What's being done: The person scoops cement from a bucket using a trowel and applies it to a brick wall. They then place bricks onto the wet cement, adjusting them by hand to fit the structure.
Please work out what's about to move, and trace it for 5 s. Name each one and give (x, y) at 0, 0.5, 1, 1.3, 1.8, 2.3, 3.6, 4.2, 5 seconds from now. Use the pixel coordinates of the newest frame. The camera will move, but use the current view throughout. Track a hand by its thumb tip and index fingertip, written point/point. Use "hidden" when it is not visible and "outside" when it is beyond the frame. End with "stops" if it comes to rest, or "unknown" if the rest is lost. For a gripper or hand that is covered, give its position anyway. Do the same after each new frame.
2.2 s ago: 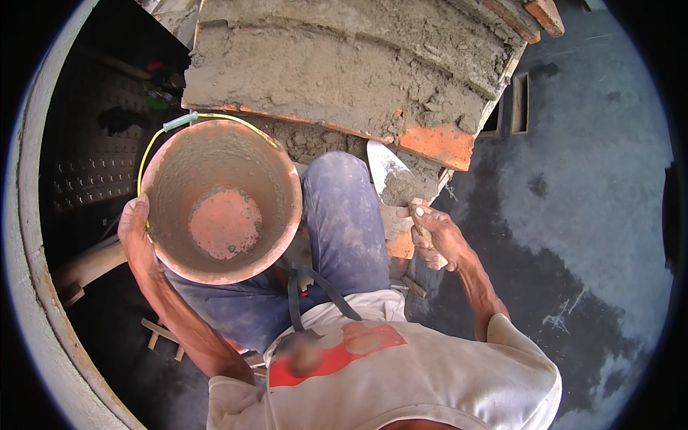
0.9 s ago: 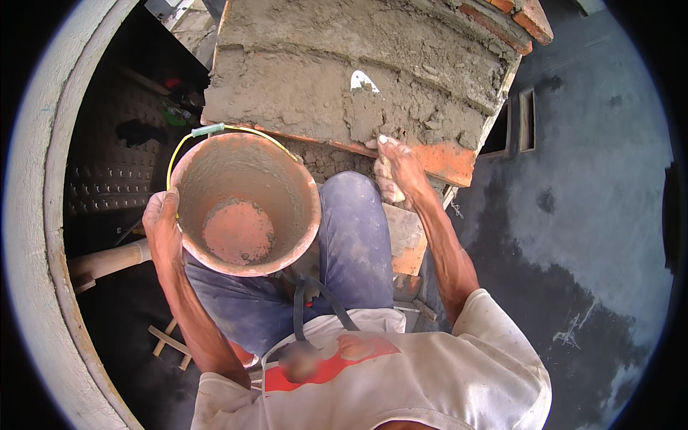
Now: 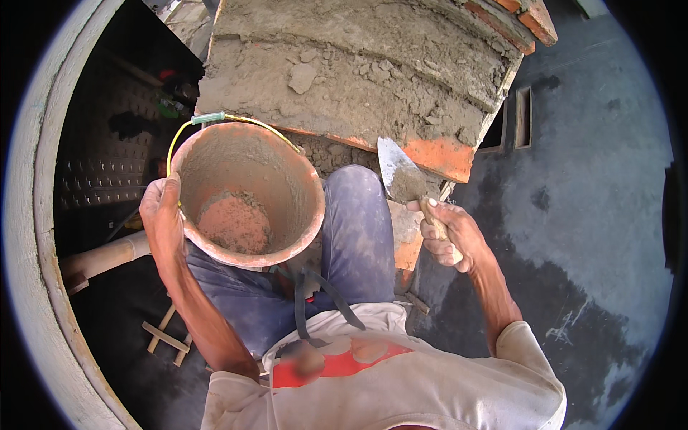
steel trowel with wooden handle: (413, 193) (382, 151) (413, 199) (370, 151) (321, 160) (411, 161) (369, 168) (444, 147) (446, 199)
left hand: (170, 172)/(179, 183) (172, 177)/(180, 184) (168, 173)/(178, 183) (169, 173)/(178, 182) (173, 167)/(179, 177) (171, 171)/(180, 178) (176, 157)/(185, 161) (183, 152)/(188, 162) (186, 151)/(191, 163)
right hand: (432, 200)/(414, 206) (396, 154)/(377, 159) (425, 211)/(406, 217) (381, 149)/(366, 154) (348, 202)/(347, 181) (420, 169)/(405, 173) (380, 209)/(372, 198) (441, 159)/(436, 165) (469, 210)/(459, 227)

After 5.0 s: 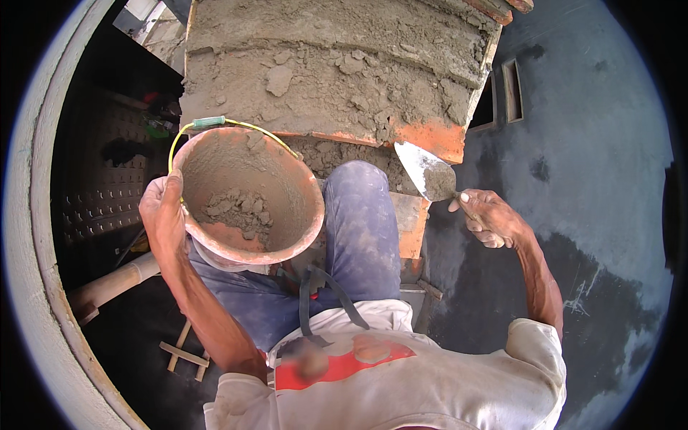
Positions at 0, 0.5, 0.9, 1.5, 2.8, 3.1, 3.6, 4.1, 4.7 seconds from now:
steel trowel with wooden handle: (441, 184) (386, 155) (354, 146) (367, 132) (402, 173) (342, 109) (356, 140) (365, 117) (397, 164)
right hand: (465, 192)/(458, 210) (397, 155)/(398, 174) (369, 176)/(374, 168) (380, 130)/(369, 140) (423, 191)/(407, 192) (357, 115)/(349, 118) (379, 176)/(373, 170) (382, 130)/(368, 137) (427, 175)/(412, 183)

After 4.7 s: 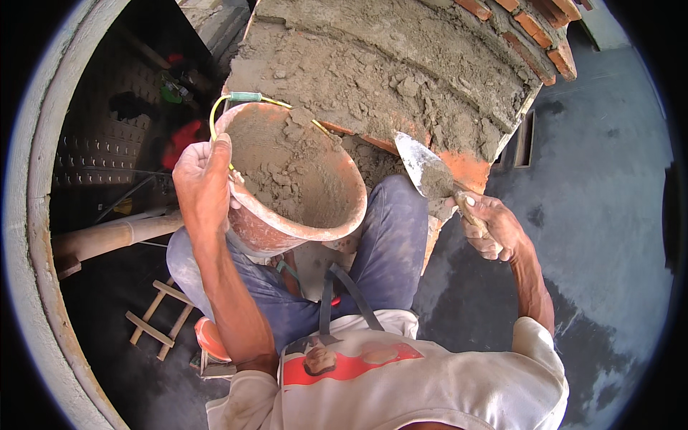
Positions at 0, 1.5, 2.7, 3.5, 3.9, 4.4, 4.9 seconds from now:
orange bucket with yellow handle: (288, 177) (272, 178) (267, 175) (225, 202) (216, 197) stops
steel trowel with wooden handle: (441, 183) (360, 146) (339, 122) (288, 132) (270, 135) (269, 131) (263, 130)
left hand: (223, 135)/(225, 150) (189, 158)/(196, 164) (185, 156)/(194, 165) (167, 219)/(167, 229) (160, 219)/(162, 226) (158, 215)/(160, 224) (163, 208)/(164, 217)
right hand: (467, 199)/(449, 203) (365, 159)/(360, 161) (362, 135)/(352, 130) (322, 129)/(314, 147) (305, 148)/(298, 152) (305, 139)/(300, 145) (293, 141)/(291, 143)

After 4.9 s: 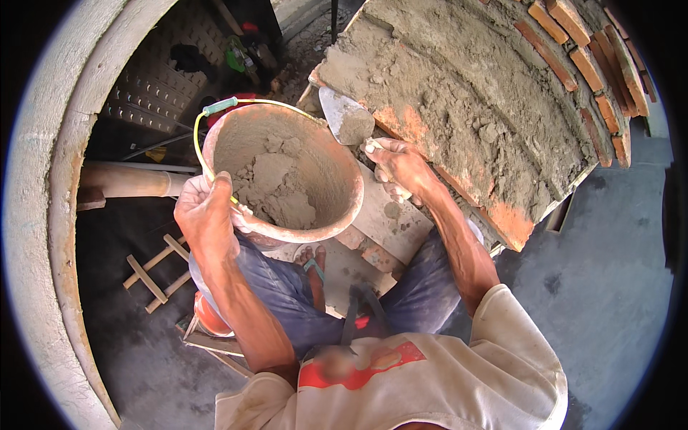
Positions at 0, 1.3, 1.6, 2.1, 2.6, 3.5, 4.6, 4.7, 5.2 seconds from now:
orange bucket with yellow handle: (283, 175) (287, 173) (299, 170) (289, 177) (311, 169) (328, 167) (329, 171) (331, 171) (341, 170)
steel trowel with wooden handle: (359, 131) (362, 118) (372, 156) (354, 178) stops
red clay brick: (509, 223) (509, 223) (509, 223) (509, 223) (498, 215) (610, 44) (578, 13) stops
red clay brick: (457, 177) (457, 177) (457, 177) (457, 177) (457, 177) (457, 177) (460, 165) (460, 165) (595, 37)
left hand: (221, 173)/(220, 183) (232, 166)/(228, 172) (236, 165)/(232, 172) (221, 157)/(226, 149) (241, 138)/(244, 138) (254, 133)/(255, 136) (256, 131)/(259, 132) (262, 131)/(261, 138) (271, 131)/(267, 143)
right hand: (373, 150)/(367, 150) (371, 135)/(368, 134) (402, 197)/(398, 168) (490, 213)/(508, 202) (511, 231)/(504, 244) unknown

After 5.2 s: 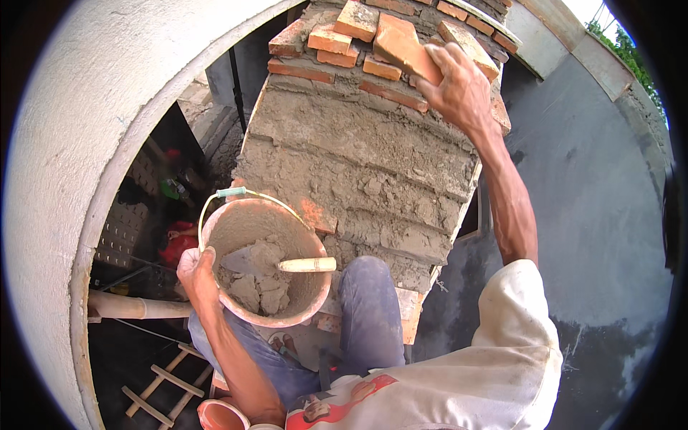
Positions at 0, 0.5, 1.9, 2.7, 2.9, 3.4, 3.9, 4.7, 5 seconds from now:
orange bucket with yellow handle: (265, 263) (258, 269) (260, 264) (259, 269) (262, 272) (255, 280) (257, 273) stops
red clay brick: (410, 56) hidden (402, 29) stops
red clay brick: (312, 215) (312, 215) (339, 129) (377, 60) (386, 45) (407, 13) stops
short mortar-covered brick piece: (254, 185) (254, 185) (254, 185) (254, 185) (248, 187) (241, 202) (263, 119) (330, 16) (324, 17)
left hand: (208, 249)/(208, 259) (198, 259)/(200, 261) (204, 257)/(202, 264) (201, 269)/(202, 277) (207, 274)/(209, 275) (207, 287)/(207, 284) (207, 284)/(205, 281) (206, 279)/(205, 281) (207, 278)/(205, 281)
right hand: (417, 77)/(431, 50) (330, 189)/(325, 155) (352, 149)/(367, 123) (309, 143)/(305, 119) (255, 198)/(243, 182) (242, 228)/(228, 222) (262, 142)/(251, 110) (332, 26)/(321, 11) (332, 20)/(319, 6)

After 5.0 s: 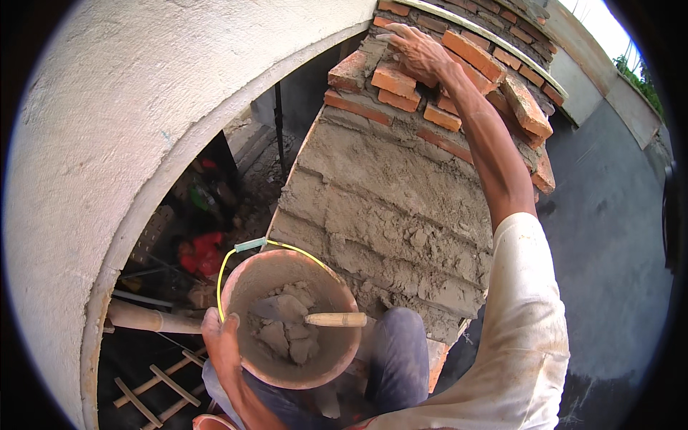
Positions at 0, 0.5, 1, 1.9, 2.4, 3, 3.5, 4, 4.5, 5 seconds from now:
orange bucket with yellow handle: (290, 319) (293, 319) (289, 322) (279, 316) (287, 318) (295, 316) (297, 322) (305, 321) stops
steel trowel with wooden handle: (305, 316) (305, 316) (305, 316) (305, 316) (305, 316) (433, 305) (437, 311) (439, 314) (428, 315) (429, 307)
left hand: (233, 318)/(231, 320) (234, 318)/(236, 312) (231, 322)/(229, 311) (224, 299)/(223, 296) (228, 303)/(228, 304) (234, 292)/(235, 298) (246, 287)/(246, 291) (257, 280)/(255, 288) (259, 271)/(256, 276) (260, 276)/(258, 284)
right hand: (393, 53)/(381, 36) (372, 264)/(369, 246) (423, 301)/(422, 294) (327, 301)/(317, 287) (312, 298)/(304, 275) (447, 339)/(443, 326) (444, 336)/(443, 328) (442, 346)/(437, 337) (425, 348)/(435, 333) (427, 335)/(435, 321)

